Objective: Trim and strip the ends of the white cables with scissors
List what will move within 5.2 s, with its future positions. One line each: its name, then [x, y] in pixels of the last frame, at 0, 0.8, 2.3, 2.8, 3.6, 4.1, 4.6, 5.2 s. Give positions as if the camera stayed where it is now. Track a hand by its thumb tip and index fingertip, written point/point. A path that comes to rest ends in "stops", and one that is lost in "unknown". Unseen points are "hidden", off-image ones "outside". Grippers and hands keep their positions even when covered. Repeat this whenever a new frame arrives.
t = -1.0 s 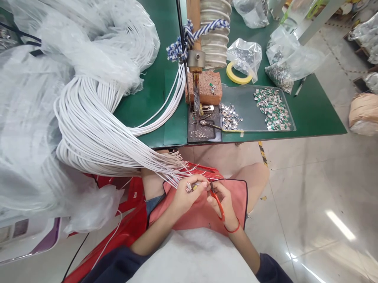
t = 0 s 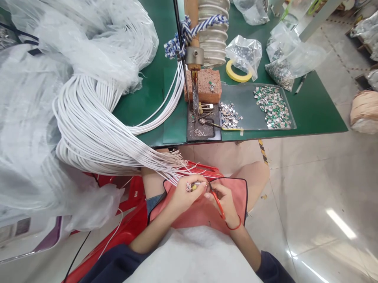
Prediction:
red-handled scissors: [216, 200] [221, 193] [205, 195] [203, 197] [207, 197] [204, 198] [195, 197] [199, 204]
bunch of white cables: [145, 155] [145, 155] [145, 155] [144, 155] [144, 155] [143, 154] [138, 153] [134, 151]
left hand: [205, 185]/[207, 188] [204, 178]/[207, 181] [196, 168]/[208, 170] [199, 169]/[208, 172] [192, 165]/[202, 174] [182, 160]/[193, 170] [162, 154]/[167, 166] [148, 151]/[153, 162]
right hand: [203, 195]/[204, 194] [211, 186]/[210, 189] [198, 189]/[196, 188] [196, 191]/[195, 193] [199, 192]/[198, 194] [196, 193]/[195, 194] [188, 190]/[187, 188] [195, 198]/[192, 201]

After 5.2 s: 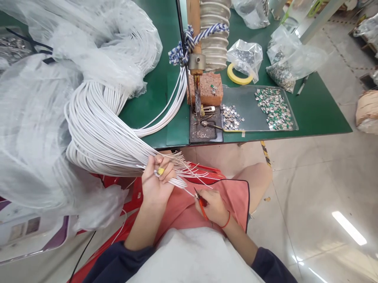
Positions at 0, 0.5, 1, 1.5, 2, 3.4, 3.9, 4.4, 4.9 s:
red-handled scissors: [201, 205] [209, 203] [219, 194] [218, 198] [219, 200] [217, 201] [219, 204] stops
bunch of white cables: [139, 153] [146, 156] [148, 157] stops
left hand: [152, 153]/[156, 164] [209, 183]/[209, 182] [205, 181]/[204, 186] [208, 185]/[203, 192] [209, 184]/[202, 195] [207, 187]/[201, 197] [207, 194]/[202, 205] stops
right hand: [197, 199]/[195, 202] [201, 194]/[202, 199] [207, 190]/[209, 186] [206, 194]/[205, 193] [205, 195]/[209, 198] [204, 198]/[206, 199] [207, 204]/[207, 208] [208, 206]/[210, 211] [208, 207]/[210, 205]

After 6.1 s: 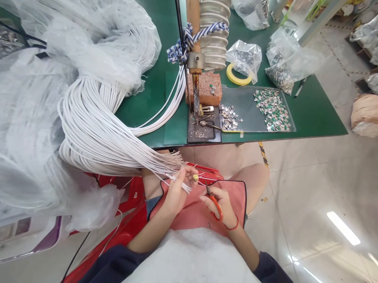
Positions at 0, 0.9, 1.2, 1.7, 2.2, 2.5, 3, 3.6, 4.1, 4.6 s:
red-handled scissors: [214, 202] [206, 199] [206, 201] [206, 200] [209, 202] [223, 195] [229, 196] [229, 196] [221, 198] [220, 199]
left hand: [186, 168]/[195, 174] [195, 174]/[204, 171] [198, 175]/[206, 172] [199, 177]/[209, 172] [204, 178]/[213, 182] [202, 178]/[209, 182] [210, 190]/[210, 195] [203, 185]/[205, 187] stops
right hand: [200, 198]/[203, 202] [199, 193]/[195, 193] [199, 194]/[197, 195] [200, 194]/[197, 195] [203, 194]/[203, 198] [214, 188]/[214, 192] [219, 189]/[220, 194] [223, 191]/[221, 189] [219, 196]/[208, 195] [211, 193]/[208, 195]

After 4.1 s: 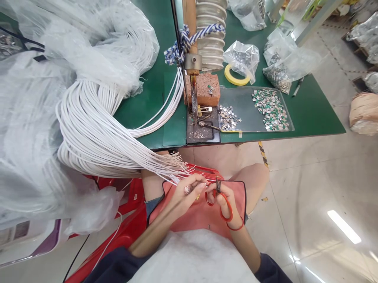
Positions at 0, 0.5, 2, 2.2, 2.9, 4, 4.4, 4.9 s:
red-handled scissors: [220, 198] [219, 199] [216, 199] [216, 199] [224, 194] [206, 203] [206, 201] [220, 198]
left hand: [204, 184]/[205, 187] [203, 183]/[205, 188] [206, 185]/[210, 187] [206, 185]/[208, 191] [201, 177]/[208, 180] [203, 175]/[207, 177] [200, 173]/[205, 175] [209, 184]/[209, 193]
right hand: [219, 196]/[207, 195] [211, 193]/[207, 195] [205, 194]/[206, 198] [206, 194]/[205, 198] [213, 187]/[213, 194] [202, 196]/[196, 195] [202, 195]/[196, 188] [211, 191]/[208, 195]

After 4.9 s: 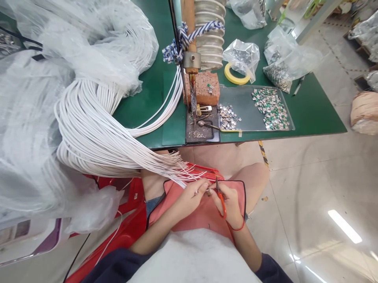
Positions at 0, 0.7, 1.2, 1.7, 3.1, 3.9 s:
left hand: [209, 183]/[209, 193] [210, 193]/[205, 203] [206, 186]/[209, 188] [204, 186]/[205, 191] stops
right hand: [211, 191]/[208, 194] [214, 193]/[215, 201] [215, 191]/[215, 193] [203, 198]/[205, 199] [201, 197]/[208, 203] [201, 197]/[208, 203]

